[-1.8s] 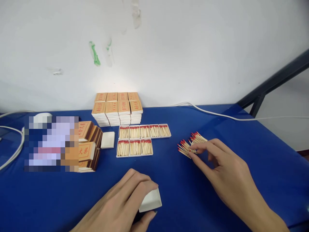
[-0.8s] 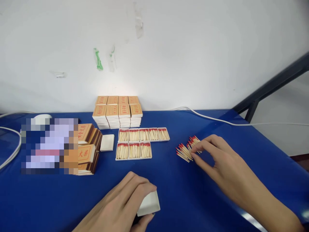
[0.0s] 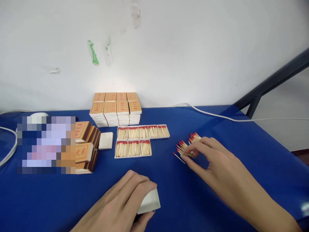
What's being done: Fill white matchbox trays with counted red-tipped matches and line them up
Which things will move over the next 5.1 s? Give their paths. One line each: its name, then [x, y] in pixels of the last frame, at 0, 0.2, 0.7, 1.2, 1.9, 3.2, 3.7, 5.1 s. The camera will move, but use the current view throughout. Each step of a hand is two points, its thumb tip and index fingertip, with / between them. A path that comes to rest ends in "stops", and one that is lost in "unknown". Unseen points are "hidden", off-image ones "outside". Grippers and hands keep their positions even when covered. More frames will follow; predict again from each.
red-tipped match: [179, 158] [179, 158] [173, 158] [173, 158] [173, 158] [173, 158] [173, 158] hidden
right hand: [185, 154]/[187, 156] [184, 156]/[185, 160] [178, 157]/[182, 165] [186, 153]/[184, 154] [184, 152]/[185, 153] [184, 150]/[184, 155] [180, 152]/[183, 161] [184, 149]/[185, 157]

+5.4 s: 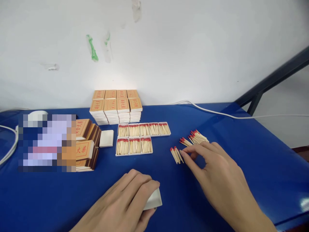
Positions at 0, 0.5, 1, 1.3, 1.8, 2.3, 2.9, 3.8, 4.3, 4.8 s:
red-tipped match: hidden [184, 145] [184, 145] [184, 145] [184, 145] [185, 148] [185, 148] [183, 147] [181, 152] [181, 152]
right hand: [184, 150]/[185, 156] [191, 146]/[189, 147] [191, 144]/[190, 148] [192, 144]/[189, 145] [193, 142]/[189, 143] [192, 143]/[192, 149] [193, 142]/[195, 148] [187, 144]/[188, 148] [183, 149]/[188, 156] [183, 151]/[188, 159]

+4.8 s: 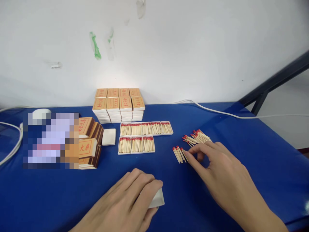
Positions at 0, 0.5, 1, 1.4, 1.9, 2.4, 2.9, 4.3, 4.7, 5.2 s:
right hand: [186, 150]/[191, 159] [187, 150]/[192, 159] [194, 145]/[197, 152] [196, 145]/[198, 149] [193, 146]/[191, 144] [191, 146]/[192, 154] [194, 141]/[191, 142] [195, 140]/[194, 142] [192, 138]/[191, 140] [191, 140]/[193, 146]

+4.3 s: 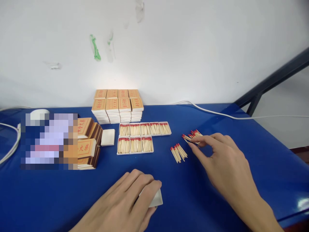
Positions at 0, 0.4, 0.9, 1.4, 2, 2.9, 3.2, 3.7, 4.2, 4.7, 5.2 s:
red-tipped match: [187, 140] [186, 140] [186, 143] [186, 144] [186, 144] [187, 147] [186, 147] hidden hidden hidden hidden
right hand: [192, 140]/[191, 142] [190, 138]/[188, 140] [188, 140]/[191, 146] [187, 142]/[191, 149] [187, 141]/[191, 147] [188, 142]/[191, 148] [188, 142]/[190, 148] [189, 140]/[188, 144] [191, 135]/[190, 139] [191, 136]/[192, 140] [190, 135]/[190, 142]

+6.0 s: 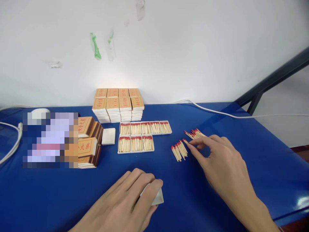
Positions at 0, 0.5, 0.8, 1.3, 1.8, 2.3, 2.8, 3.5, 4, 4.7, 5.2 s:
red-tipped match: hidden hidden [189, 135] [188, 135] [187, 137] [185, 146] [186, 145] hidden hidden hidden hidden
right hand: [190, 141]/[192, 147] [189, 141]/[190, 146] [194, 135]/[194, 140] [191, 134]/[192, 139] [192, 138]/[192, 142] [189, 146]/[191, 153] [188, 143]/[190, 150] [196, 139]/[196, 147] [197, 144]/[196, 151] [201, 136]/[200, 141] [199, 136]/[199, 140]

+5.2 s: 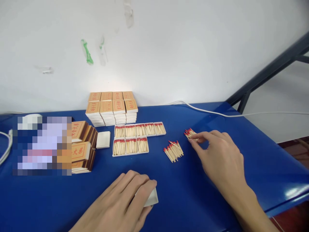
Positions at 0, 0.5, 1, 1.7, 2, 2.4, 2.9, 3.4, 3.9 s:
red-tipped match: hidden hidden hidden hidden hidden [187, 137] [189, 138] [188, 142] [176, 147]
left hand: [147, 196]/[155, 184] [147, 196]/[155, 184] [147, 195]/[155, 183] [146, 197]/[155, 185] [148, 198]/[155, 184] [158, 203]/[159, 179] [147, 198]/[155, 185] [150, 200]/[155, 184] [148, 198]/[155, 184]
right hand: [192, 136]/[192, 140] [190, 136]/[191, 138] [189, 138]/[190, 141] [192, 135]/[192, 140] [194, 134]/[194, 138] [192, 135]/[193, 141] [192, 136]/[195, 143] [193, 140]/[195, 149] [180, 146]/[179, 152]

